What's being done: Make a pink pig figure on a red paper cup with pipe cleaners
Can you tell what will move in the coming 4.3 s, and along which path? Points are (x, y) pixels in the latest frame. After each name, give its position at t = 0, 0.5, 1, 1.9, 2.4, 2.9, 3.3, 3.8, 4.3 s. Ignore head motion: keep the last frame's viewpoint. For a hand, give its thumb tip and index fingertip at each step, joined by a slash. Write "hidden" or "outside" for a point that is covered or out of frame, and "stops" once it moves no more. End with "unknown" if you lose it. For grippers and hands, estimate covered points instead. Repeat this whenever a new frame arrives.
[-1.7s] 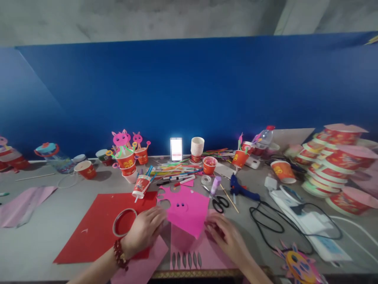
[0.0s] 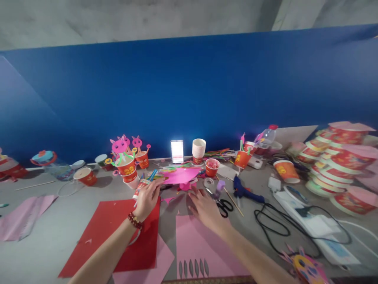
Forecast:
magenta paper sheet: (181, 175) (182, 188) (181, 194) (177, 188) (172, 185) stops
round pink pig face cutout: (185, 186) (188, 222) (184, 186) (174, 186) stops
light pink sheet with leaf-shaped holes: (202, 245) (202, 245) (202, 245) (196, 229) (193, 229) stops
left hand: (159, 187)/(165, 182) (161, 202)/(168, 199) (165, 206)/(170, 205) (159, 202)/(165, 201) (155, 203)/(162, 201) (162, 206)/(168, 200) (182, 213)/(185, 202) (175, 214)/(180, 204) (175, 214)/(180, 203)
right hand: (194, 206)/(189, 196) (199, 227)/(190, 220) (195, 192)/(191, 189) (209, 231)/(201, 222) (206, 233)/(197, 224) (203, 231)/(194, 221) stops

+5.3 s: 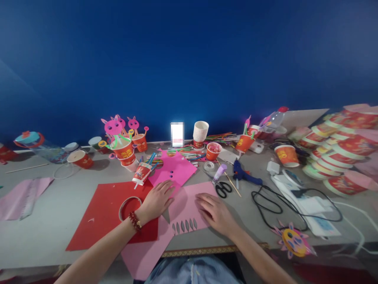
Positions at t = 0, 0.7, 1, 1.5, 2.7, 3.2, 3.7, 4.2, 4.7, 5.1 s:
magenta paper sheet: (174, 172) (174, 172) (174, 172) (174, 172) (174, 172) (174, 172) (160, 173) (159, 174) (160, 174) (168, 168)
black and white pen: hidden hidden hidden hidden hidden hidden (188, 168) (191, 162) (193, 156) (195, 151)
left hand: (174, 198)/(177, 188) (177, 212)/(185, 201) (177, 211)/(185, 199) (177, 210)/(184, 198) (160, 199)/(165, 195) (169, 202)/(175, 192) (175, 199)/(178, 185) (179, 199)/(177, 182) (180, 201)/(178, 183) (179, 201)/(181, 183)
right hand: (203, 209)/(195, 202) (206, 229)/(201, 212) (205, 228)/(201, 212) (206, 220)/(201, 213) (216, 199)/(210, 198) (187, 190)/(182, 180) (180, 193)/(172, 184) (177, 170)/(174, 171) (171, 163)/(172, 158) (196, 156)/(196, 155)

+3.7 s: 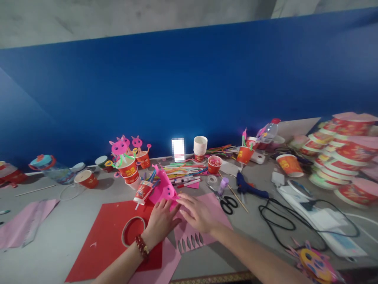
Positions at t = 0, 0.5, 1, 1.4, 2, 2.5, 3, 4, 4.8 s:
magenta paper sheet: (162, 189) (161, 189) (163, 189) (171, 184) (170, 188) stops
black and white pen: (190, 183) (192, 176) (194, 170) (196, 165) (202, 221) (212, 220) (237, 227) (221, 231) (217, 227)
left hand: (179, 218)/(181, 202) (183, 217)/(180, 198) (184, 220)/(181, 199) (183, 219)/(184, 199) (187, 222)/(188, 213) (192, 221)/(191, 224) (174, 227)/(173, 238) (185, 231)/(193, 222) (184, 231)/(193, 226)
right hand: (183, 210)/(175, 200) (179, 185)/(176, 187) (173, 178)/(173, 173) (197, 171)/(196, 170) (206, 224)/(204, 222) (209, 215)/(208, 222) (230, 223)/(226, 230) (208, 224)/(203, 220) (203, 222)/(203, 227)

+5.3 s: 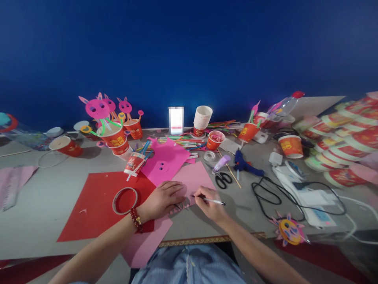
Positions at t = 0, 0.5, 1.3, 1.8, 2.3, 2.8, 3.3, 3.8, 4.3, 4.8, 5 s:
right hand: (197, 196)/(197, 201) (197, 197)/(197, 202) (198, 200)/(199, 206) (199, 199)/(202, 207) (199, 195)/(199, 201) (197, 196)/(198, 201) (197, 196)/(198, 200) (198, 196)/(199, 201) (199, 197)/(200, 202) (199, 198)/(202, 205) (199, 199)/(202, 206)

